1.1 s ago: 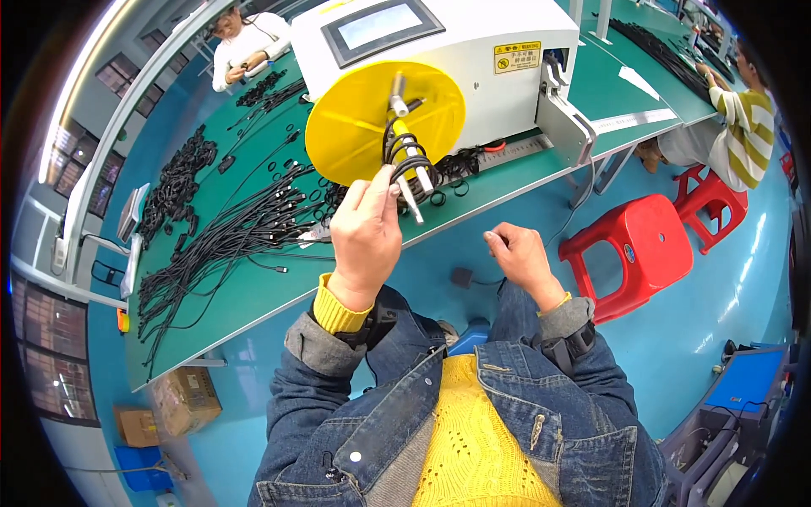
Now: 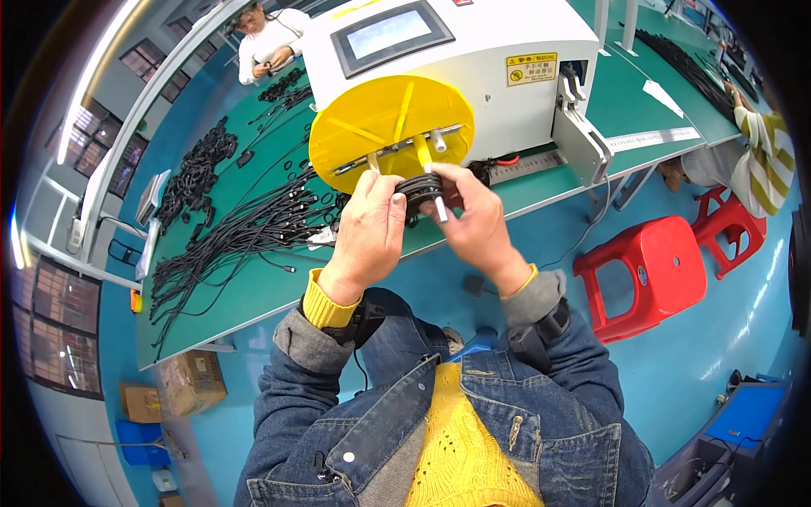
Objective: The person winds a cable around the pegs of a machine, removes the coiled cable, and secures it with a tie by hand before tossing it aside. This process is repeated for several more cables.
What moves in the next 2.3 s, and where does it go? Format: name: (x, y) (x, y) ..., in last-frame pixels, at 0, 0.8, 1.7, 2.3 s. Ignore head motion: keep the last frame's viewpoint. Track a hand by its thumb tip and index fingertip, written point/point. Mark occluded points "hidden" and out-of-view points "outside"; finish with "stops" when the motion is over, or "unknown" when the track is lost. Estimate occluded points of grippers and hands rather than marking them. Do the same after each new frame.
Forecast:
coiled black cable: (419, 189) (449, 295) (444, 326) (432, 323)
left hand: (401, 200)/(391, 166) (439, 290)/(428, 282) (459, 341)/(457, 344) (440, 341)/(434, 349)
right hand: (422, 217)/(440, 159) (454, 281)/(458, 268) (449, 314)/(448, 301) (436, 321)/(429, 313)

